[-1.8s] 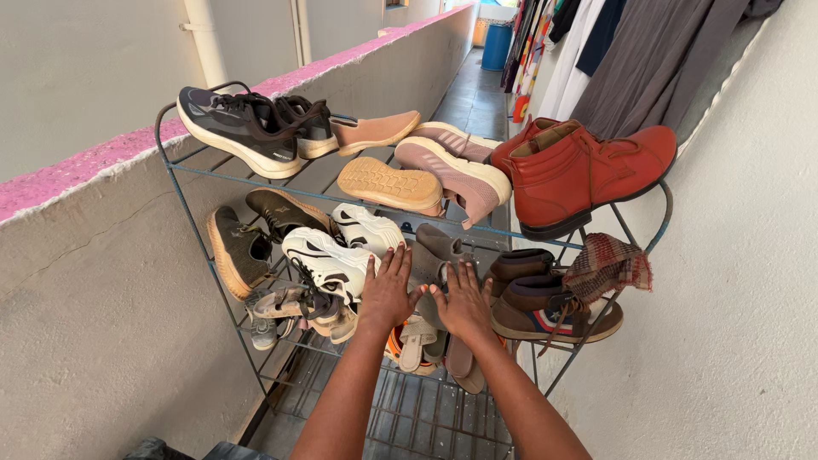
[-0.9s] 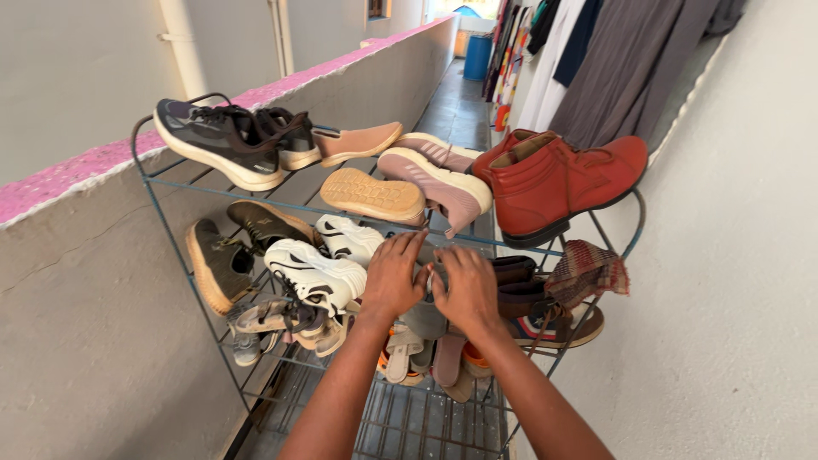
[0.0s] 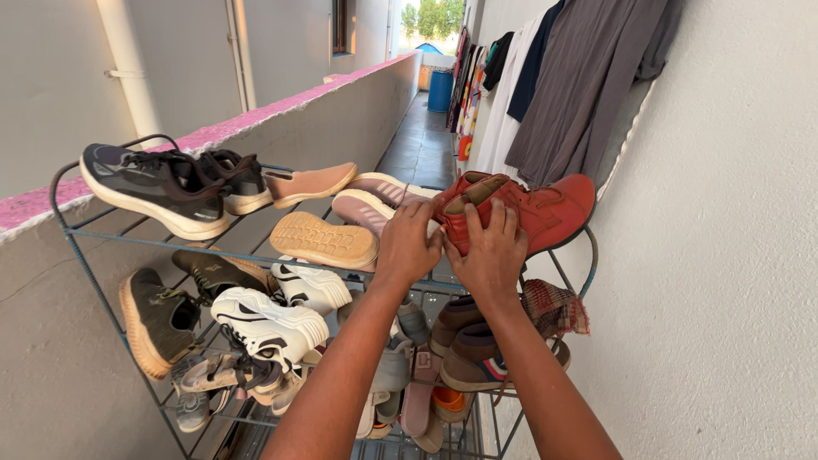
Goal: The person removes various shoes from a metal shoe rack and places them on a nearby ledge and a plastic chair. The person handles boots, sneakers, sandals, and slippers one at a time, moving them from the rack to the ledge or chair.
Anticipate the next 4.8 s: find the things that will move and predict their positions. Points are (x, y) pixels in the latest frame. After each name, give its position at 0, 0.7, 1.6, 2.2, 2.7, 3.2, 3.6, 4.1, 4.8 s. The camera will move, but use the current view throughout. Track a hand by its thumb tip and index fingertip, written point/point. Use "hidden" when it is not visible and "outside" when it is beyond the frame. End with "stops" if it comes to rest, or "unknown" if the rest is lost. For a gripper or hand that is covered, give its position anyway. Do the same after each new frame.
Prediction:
red leather boot: (530, 217) (537, 221) (525, 205) (301, 212) outside outside outside outside outside
red leather boot: (456, 195) (487, 195) (459, 139) (165, 174) outside outside outside outside outside
left hand: (438, 232)/(438, 200) (471, 200)/(475, 160) (413, 131)/(405, 133) (127, 153)/(111, 166) outside outside outside outside (121, 259)/(80, 218)
right hand: (449, 242)/(472, 205) (488, 255)/(505, 229) (542, 231)/(557, 224) (339, 227)/(350, 215) (41, 257)/(43, 240) outside outside outside (148, 228)/(157, 190)

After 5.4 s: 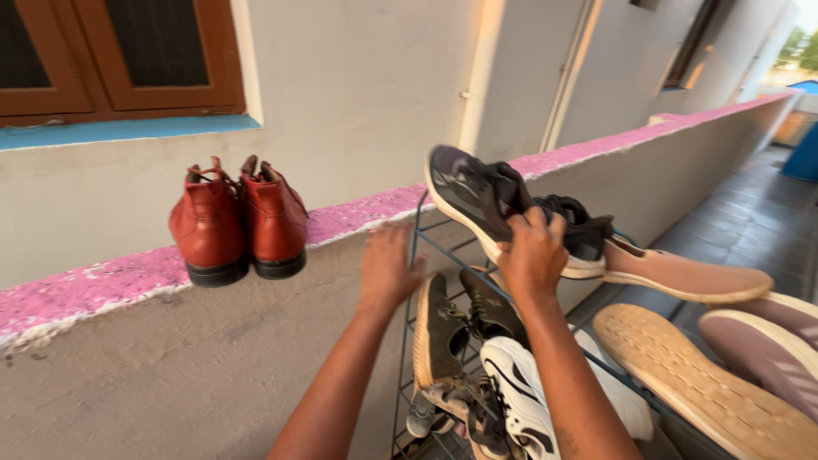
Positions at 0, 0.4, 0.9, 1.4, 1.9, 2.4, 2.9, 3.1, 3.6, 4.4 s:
black running shoe with white sole: (479, 202) (343, 186) (339, 194) (361, 200) (361, 200) (338, 185) (324, 187) (322, 187) (326, 182) (340, 207)
black running shoe with white sole: (575, 236) (575, 236) (575, 236) (550, 224) (550, 227) (438, 147) (368, 158) (375, 176) (381, 179) (391, 196)
peach slip-on shoe: (703, 386) (703, 386) (703, 386) (703, 386) (703, 386) (703, 386) (703, 386) (703, 386) (703, 386) (715, 419)
left hand: (424, 256)/(407, 221) (341, 267)/(331, 228) (358, 268)/(323, 221) (480, 270)/(484, 217) (444, 262)/(454, 210) (390, 238)/(368, 162) (374, 246)/(348, 167) (375, 243)/(348, 163) (378, 231)/(351, 166) (560, 350)/(552, 298)
right hand: (503, 247)/(509, 223) (365, 220)/(372, 196) (350, 220)/(362, 165) (548, 238)/(578, 212) (558, 246)/(585, 222) (445, 180)/(476, 152) (379, 191)/(390, 168) (376, 204)/(391, 165) (388, 225)/(404, 166) (598, 321)/(621, 293)

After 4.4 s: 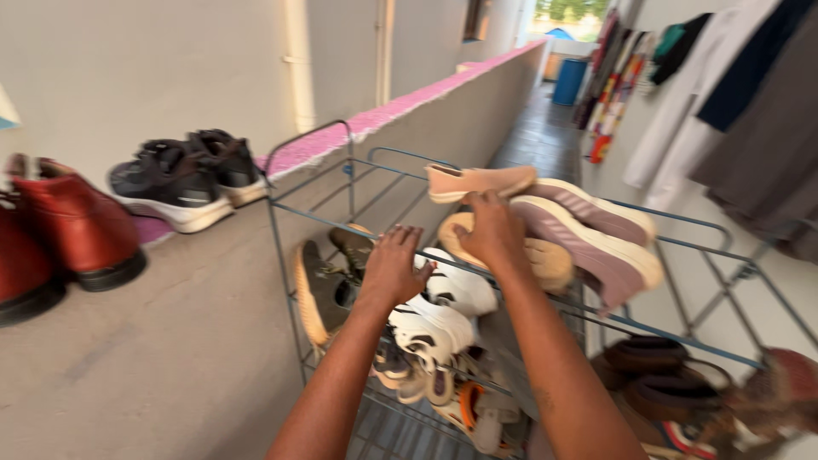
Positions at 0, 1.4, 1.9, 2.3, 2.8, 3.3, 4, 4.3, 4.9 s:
peach slip-on shoe: (511, 253) (412, 215) outside outside outside outside outside hidden hidden
pink lace-up sneaker: (591, 253) (496, 174) (113, 209) outside outside outside outside outside hidden
pink lace-up sneaker: (594, 211) (594, 211) (594, 211) (594, 211) (594, 211) (594, 211) (594, 211) (594, 211) (571, 212)
left hand: (433, 264)/(417, 225) (383, 225)/(352, 209) outside outside outside outside (225, 272)/(204, 243) (403, 253)/(389, 228) (527, 266)/(517, 241)
right hand: (454, 231)/(465, 203) (539, 201)/(512, 207) (234, 229)/(217, 243) outside outside/(18, 293) outside/(32, 297) (246, 270)/(252, 232) (407, 248)/(416, 224) (613, 264)/(601, 246)

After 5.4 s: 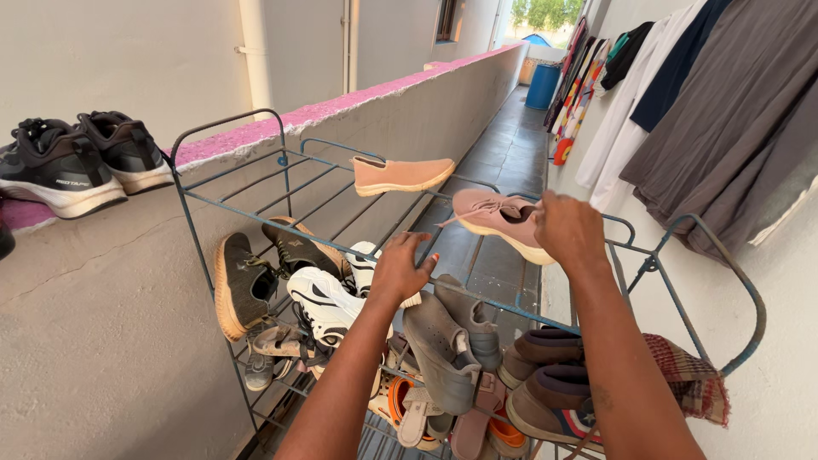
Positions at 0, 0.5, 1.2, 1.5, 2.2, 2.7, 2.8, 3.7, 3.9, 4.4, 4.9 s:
peach slip-on shoe: (403, 175) (403, 175) (405, 179) (402, 179) (473, 232) (473, 244) (477, 242) (79, 220) outside outside outside
pink lace-up sneaker: (504, 221) (465, 209) (331, 167) (326, 173) (369, 187) (375, 196) (373, 198) outside outside outside outside
left hand: (435, 257)/(426, 235) (465, 246)/(436, 208) (359, 213)/(317, 181) (352, 218)/(313, 186) (380, 229)/(351, 198) (392, 232)/(360, 202) (393, 236)/(359, 204) outside outside outside outside
right hand: (537, 212)/(545, 208) (484, 201)/(497, 200) (415, 199)/(422, 168) (419, 179)/(436, 163) (475, 173)/(479, 163) (450, 224)/(486, 188) (462, 241)/(493, 196) (139, 225)/(134, 173) outside outside outside

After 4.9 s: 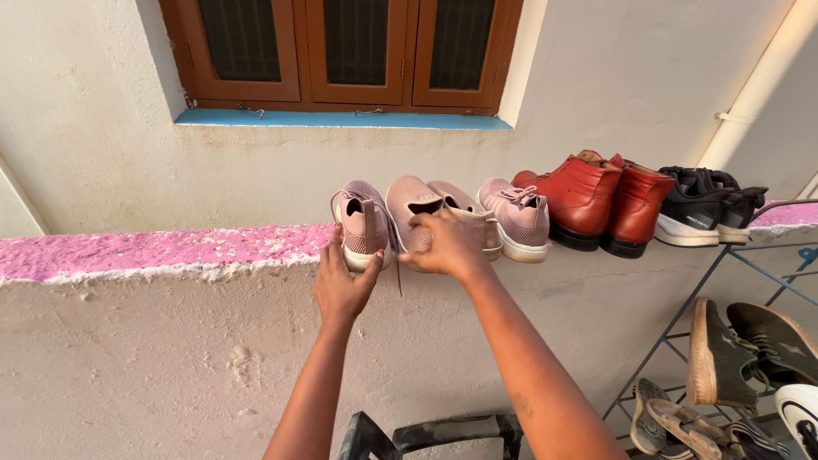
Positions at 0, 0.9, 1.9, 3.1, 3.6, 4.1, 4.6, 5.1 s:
white chunky sneaker with black laces: outside outside outside outside outside (802, 384) (344, 226) (190, 237)
white chunky sneaker with black laces: outside outside outside outside outside outside (511, 291) (271, 231)
left hand: (381, 255)/(337, 227) (625, 302)/(618, 262) outside outside outside (768, 415)/(797, 410) (338, 284)/(350, 276) (195, 239)/(206, 239)
right hand: (407, 255)/(414, 222) (626, 308)/(636, 285) outside outside outside outside (484, 330)/(537, 299) (257, 242)/(289, 227)

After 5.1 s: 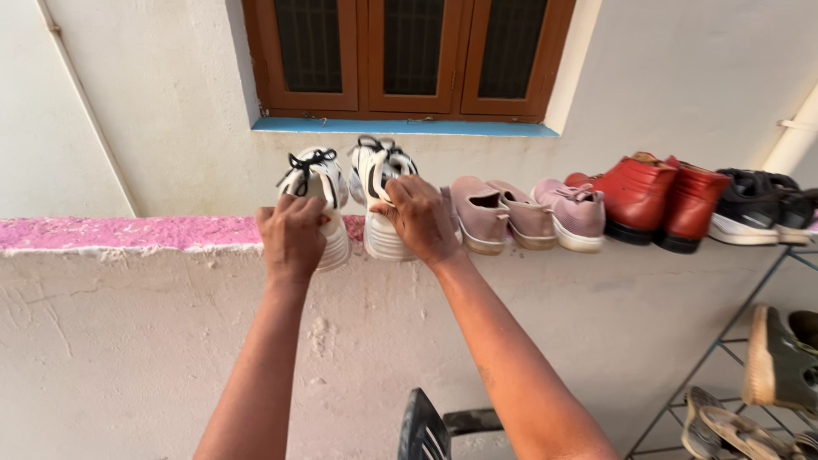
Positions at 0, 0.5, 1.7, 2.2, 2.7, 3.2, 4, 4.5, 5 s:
white chunky sneaker with black laces: (316, 204) (321, 195) hidden hidden hidden hidden hidden (371, 201) hidden
olive sneaker with tan sole: (776, 358) (776, 358) (776, 358) (776, 358) (776, 358) (776, 356) (688, 388) (562, 443) outside
olive sneaker with tan sole: (804, 332) (804, 332) (804, 332) (804, 332) (804, 332) outside (756, 419) outside outside
left hand: (314, 208)/(322, 209) (345, 223)/(343, 185) (806, 438)/outside outside (801, 423)/outside (766, 409)/(776, 397) (684, 440)/(678, 414) outside outside
right hand: (369, 209)/(394, 198) (361, 220)/(371, 179) outside outside outside outside (774, 453)/(799, 454) outside outside

